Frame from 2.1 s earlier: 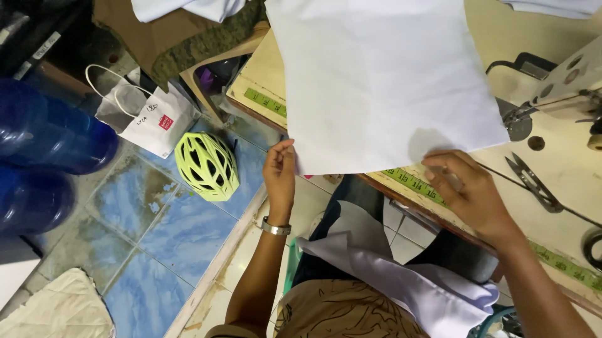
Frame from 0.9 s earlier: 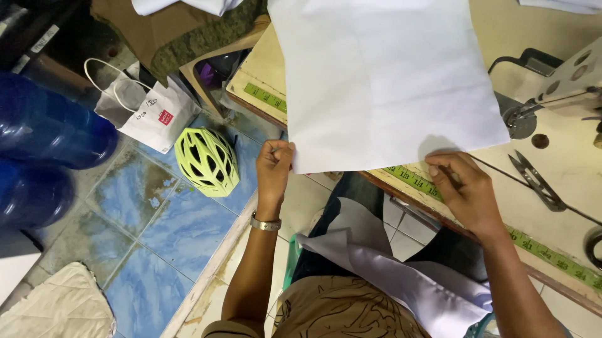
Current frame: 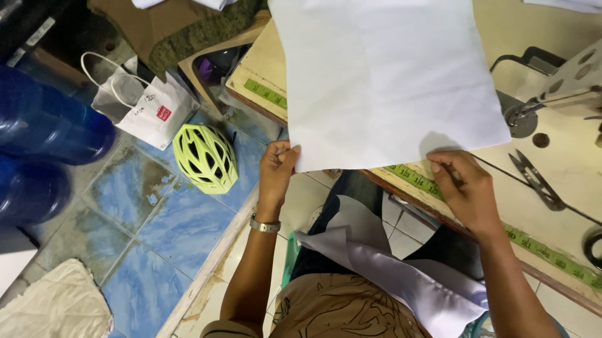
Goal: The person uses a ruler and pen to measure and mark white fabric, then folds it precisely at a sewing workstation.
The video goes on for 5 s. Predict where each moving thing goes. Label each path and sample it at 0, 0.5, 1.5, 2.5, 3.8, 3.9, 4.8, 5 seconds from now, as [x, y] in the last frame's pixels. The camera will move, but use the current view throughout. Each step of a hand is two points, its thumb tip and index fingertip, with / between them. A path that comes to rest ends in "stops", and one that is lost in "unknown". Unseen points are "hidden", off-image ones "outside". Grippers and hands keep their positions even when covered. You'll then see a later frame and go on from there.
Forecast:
white fabric piece: [388, 79] [393, 77] [430, 60] [408, 69] stops
yellow ruler: hidden hidden outside [575, 265] [373, 78] [374, 78] [383, 86] [382, 86]
left hand: [296, 147]/[294, 149] [293, 153]/[291, 151] [382, 83]/[387, 56] [384, 97]/[380, 70] [346, 43]/[347, 23] stops
right hand: [435, 169]/[430, 158] [439, 163]/[437, 151] [481, 195]/[490, 178] [577, 326]/[577, 293] [376, 137]/[383, 119] [377, 137]/[384, 119] [387, 167]/[399, 156] [388, 167]/[400, 155]

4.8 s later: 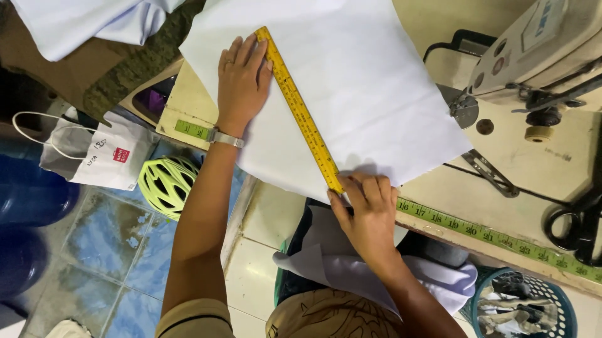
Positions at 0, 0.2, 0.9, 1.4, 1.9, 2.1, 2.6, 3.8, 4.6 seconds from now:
white fabric piece: [325, 94] [325, 94] [325, 94] [325, 94] [325, 94] [325, 94] [314, 92] [309, 88] [317, 86]
left hand: [269, 64]/[265, 42] [269, 64]/[264, 42] [290, 79]/[280, 48] [294, 94]/[276, 48] [292, 96]/[268, 50] [287, 94]/[266, 53] [289, 110]/[260, 51] [292, 109]/[263, 53] [294, 108]/[264, 53]
right hand: [330, 191]/[339, 177] [332, 190]/[340, 176] [334, 190]/[344, 177] [328, 187]/[334, 176] [447, 142]/[460, 133] [444, 141]/[453, 140] [445, 137]/[457, 137] [425, 140]/[416, 130] [454, 152]/[462, 139]

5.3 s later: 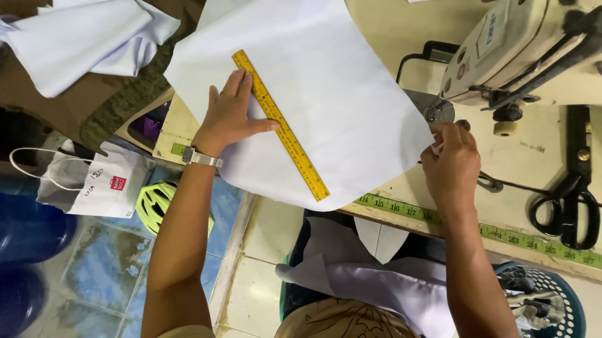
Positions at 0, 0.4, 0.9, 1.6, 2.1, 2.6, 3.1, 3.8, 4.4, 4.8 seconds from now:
yellow ruler: [280, 125] [282, 125] [282, 124] [284, 124] [284, 124] [280, 125] [279, 125] [232, 61] stops
left hand: [283, 124]/[250, 76] [283, 124]/[251, 77] [283, 123]/[252, 76] [285, 122]/[253, 74] [284, 122]/[252, 74] [280, 124]/[250, 77] [280, 125]/[249, 76] [265, 125]/[254, 78] [261, 120]/[251, 80] [264, 119]/[253, 75]
right hand: [438, 150]/[434, 135] [440, 157]/[438, 145] [441, 144]/[433, 136] [424, 147]/[425, 151] [412, 115]/[432, 104] [385, 112]/[383, 97] [295, 100]/[292, 97] [316, 121]/[304, 112] [299, 150]/[304, 150] [294, 179]/[298, 132]

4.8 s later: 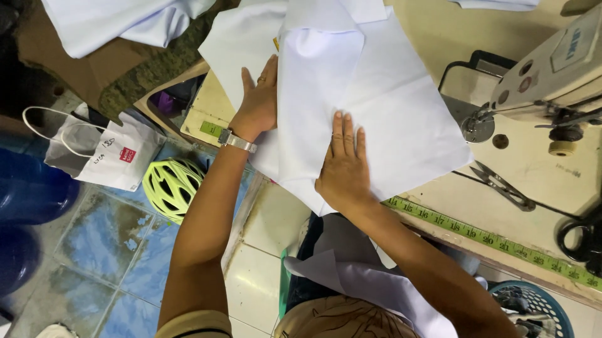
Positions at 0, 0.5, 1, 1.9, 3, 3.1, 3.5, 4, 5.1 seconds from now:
white fabric piece: [336, 108] [335, 107] [340, 105] [332, 95] [331, 97] [328, 96] [323, 99] [324, 101] [328, 102]
left hand: [299, 109]/[295, 63] [309, 102]/[298, 58] [310, 45]/[307, 39] outside [272, 61]/[264, 37] [255, 53]/[239, 33] [204, 48]/[192, 45] [204, 63]/[201, 62] [311, 64]/[318, 49]
right hand: [321, 174]/[333, 126] [320, 169]/[329, 145] [315, 167]/[323, 144] [311, 159]/[319, 125] [314, 156]/[320, 128] [313, 156]/[318, 128] [312, 157]/[317, 130] [313, 155]/[318, 127] [308, 159]/[317, 126]

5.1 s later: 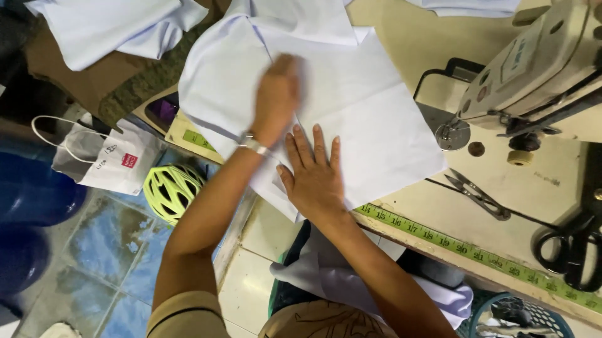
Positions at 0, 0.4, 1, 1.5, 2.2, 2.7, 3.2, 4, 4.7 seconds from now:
left hand: [284, 76]/[290, 61] [288, 77]/[269, 52] [272, 79]/[265, 61] [290, 113]/[263, 64] [293, 126]/[269, 61] stops
right hand: [278, 168]/[288, 135] [277, 169]/[287, 136] [276, 171]/[286, 138] [275, 181]/[285, 145] [440, 235]/[466, 199] outside [483, 208]/[490, 195] outside outside

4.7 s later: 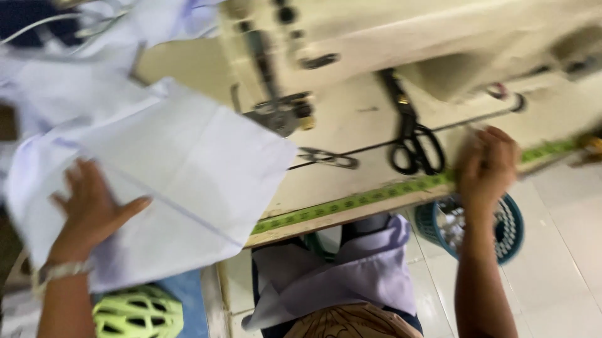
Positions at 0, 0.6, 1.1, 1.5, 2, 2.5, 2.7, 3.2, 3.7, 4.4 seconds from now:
small metal thread snips: [327, 158] [327, 158] [327, 158] [327, 158] [327, 158] [327, 158] [327, 158] [369, 125] stops
large black scissors: [409, 127] [409, 127] [409, 127] [409, 127] [412, 115] [409, 118] [418, 110] [419, 126] stops
left hand: [148, 200]/[86, 162] [142, 207]/[81, 170] [132, 209]/[72, 168] [137, 202]/[78, 163] [142, 200]/[84, 163] [146, 200]/[86, 163] [144, 201]/[85, 163] [138, 206]/[80, 165] [141, 205]/[80, 171] [136, 213]/[76, 177]
right hand: [486, 152]/[480, 135] [190, 188]/[177, 160] [177, 131]/[179, 101] [226, 205]/[203, 190] [393, 136]/[382, 118] [398, 134]/[387, 121] [388, 136]/[382, 124] [360, 134]/[361, 129] [243, 169]/[242, 151] [259, 136]/[265, 131]

